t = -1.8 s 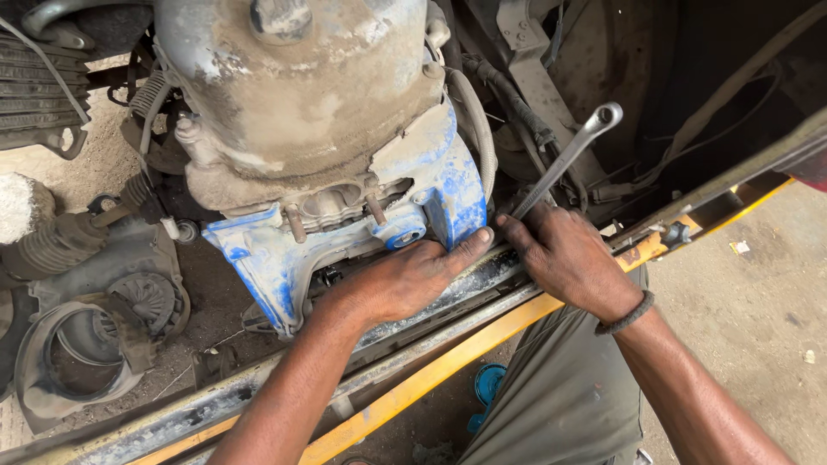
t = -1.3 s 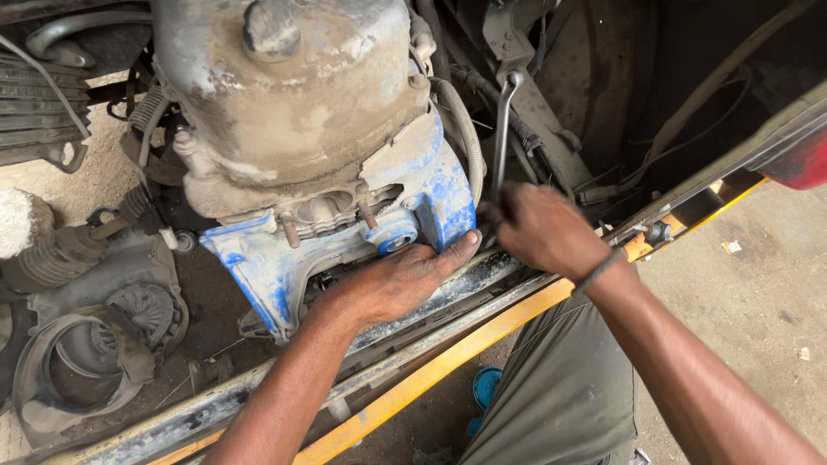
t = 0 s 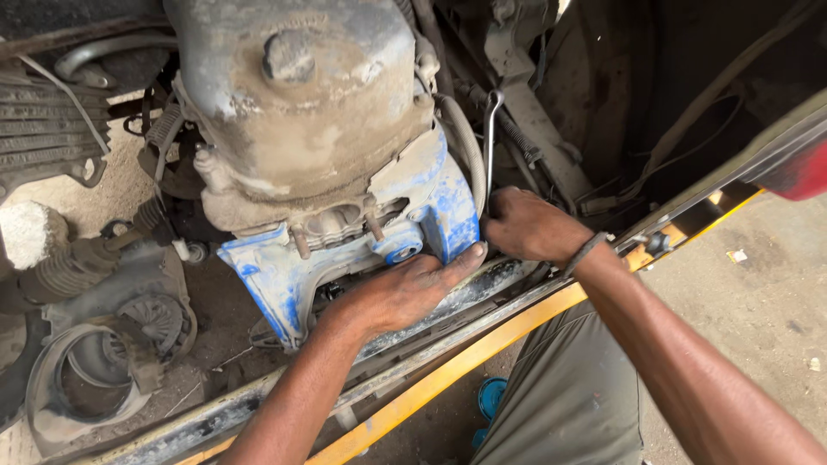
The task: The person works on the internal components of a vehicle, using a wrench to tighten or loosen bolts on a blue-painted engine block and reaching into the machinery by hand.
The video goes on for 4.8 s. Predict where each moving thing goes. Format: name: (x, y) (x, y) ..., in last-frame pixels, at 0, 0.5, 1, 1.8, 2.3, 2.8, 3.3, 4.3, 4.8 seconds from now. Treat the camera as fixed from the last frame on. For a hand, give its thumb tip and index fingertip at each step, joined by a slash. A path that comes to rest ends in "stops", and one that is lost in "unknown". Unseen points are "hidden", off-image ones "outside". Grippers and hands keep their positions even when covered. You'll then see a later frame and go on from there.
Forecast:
long silver ring wrench: (488, 158) (535, 175) (566, 198) (515, 167) (533, 179) (569, 210) (507, 164) (565, 208) (541, 185)
left hand: (483, 255)/(443, 291) (478, 251)/(440, 289) (477, 251)/(437, 286) (482, 252)/(450, 279) (476, 251)/(445, 266) (478, 254)/(435, 280) (481, 254)/(448, 276) stops
right hand: (481, 222)/(495, 221) (496, 234)/(510, 243) (514, 246)/(520, 249) (491, 225)/(510, 246) (492, 229)/(509, 237) (503, 245)/(533, 268) (485, 222)/(509, 231) (501, 242)/(535, 269) (495, 229)/(522, 256)

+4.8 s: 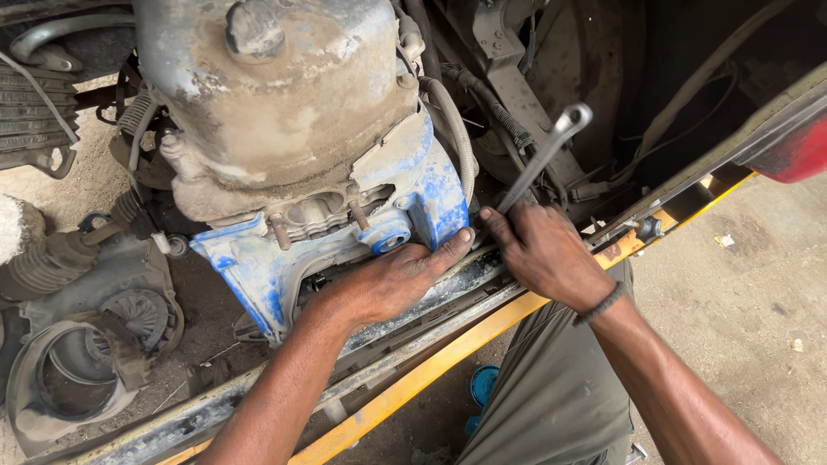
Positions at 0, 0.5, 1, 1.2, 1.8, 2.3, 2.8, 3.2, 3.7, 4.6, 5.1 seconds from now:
long silver ring wrench: (532, 171) (519, 149) (551, 186) (547, 182) (480, 142) (554, 192) (559, 238) (553, 226) (489, 143) (553, 196) (536, 169)
left hand: (468, 241)/(435, 264) (466, 236)/(428, 256) (465, 241)/(425, 267) (464, 239)/(428, 260) (465, 239)/(427, 255) (465, 238)/(425, 260) (461, 232)/(421, 257) (461, 234)/(428, 253) (466, 237)/(436, 247) (461, 237)/(430, 258) (466, 234)/(432, 260)
right hand: (486, 216)/(513, 243) (493, 198)/(513, 215) (490, 221)/(520, 261) (488, 219)/(521, 258) (474, 211)/(491, 211) (493, 222)/(516, 254) (492, 241)/(495, 231) (490, 239)/(495, 235) (476, 213)/(496, 208) (490, 232)/(527, 260) (486, 222)/(517, 242)

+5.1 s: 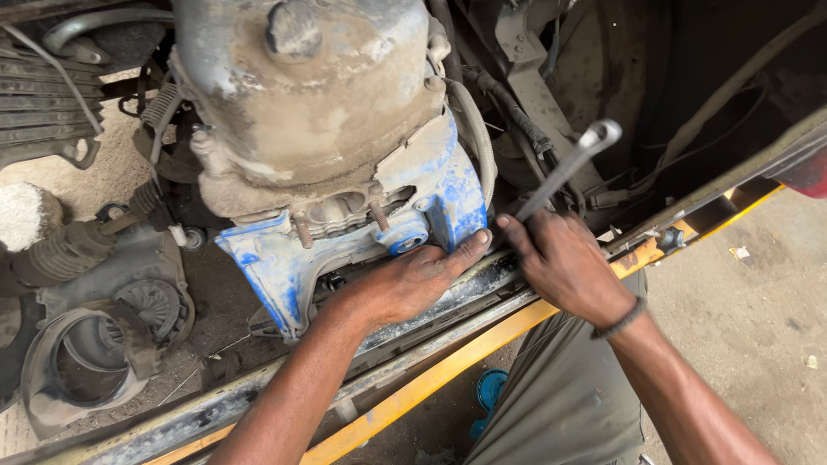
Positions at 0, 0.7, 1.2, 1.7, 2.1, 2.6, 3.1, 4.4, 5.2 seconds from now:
long silver ring wrench: (556, 178) (529, 171) (580, 230) (534, 154) (556, 176) (571, 209) (515, 158) (524, 158) (582, 216)
left hand: (485, 242)/(445, 265) (484, 236)/(449, 248) (485, 245)/(447, 263) (494, 243)/(451, 269) (486, 243)/(462, 253) (486, 241)/(464, 260) (493, 235)/(470, 240) (488, 248)/(446, 275) (482, 242)/(444, 268)
right hand: (503, 229)/(533, 251) (505, 214)/(522, 224) (514, 244)/(526, 251) (500, 213)/(527, 225) (509, 211)/(533, 235) (508, 236)/(534, 255) (493, 210)/(521, 226) (492, 215)/(525, 236) (514, 239)/(526, 245)

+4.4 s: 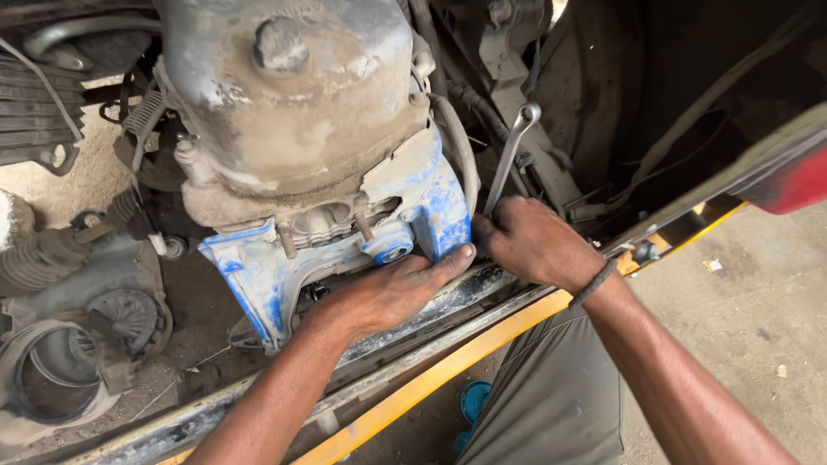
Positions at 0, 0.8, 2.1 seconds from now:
long silver ring wrench: (504, 168) (560, 224) (556, 245)
left hand: (469, 255)/(429, 281) (464, 249)/(427, 275) (465, 253)/(448, 255)
right hand: (474, 223)/(505, 244) (494, 246)/(507, 252) (493, 257)/(505, 253)

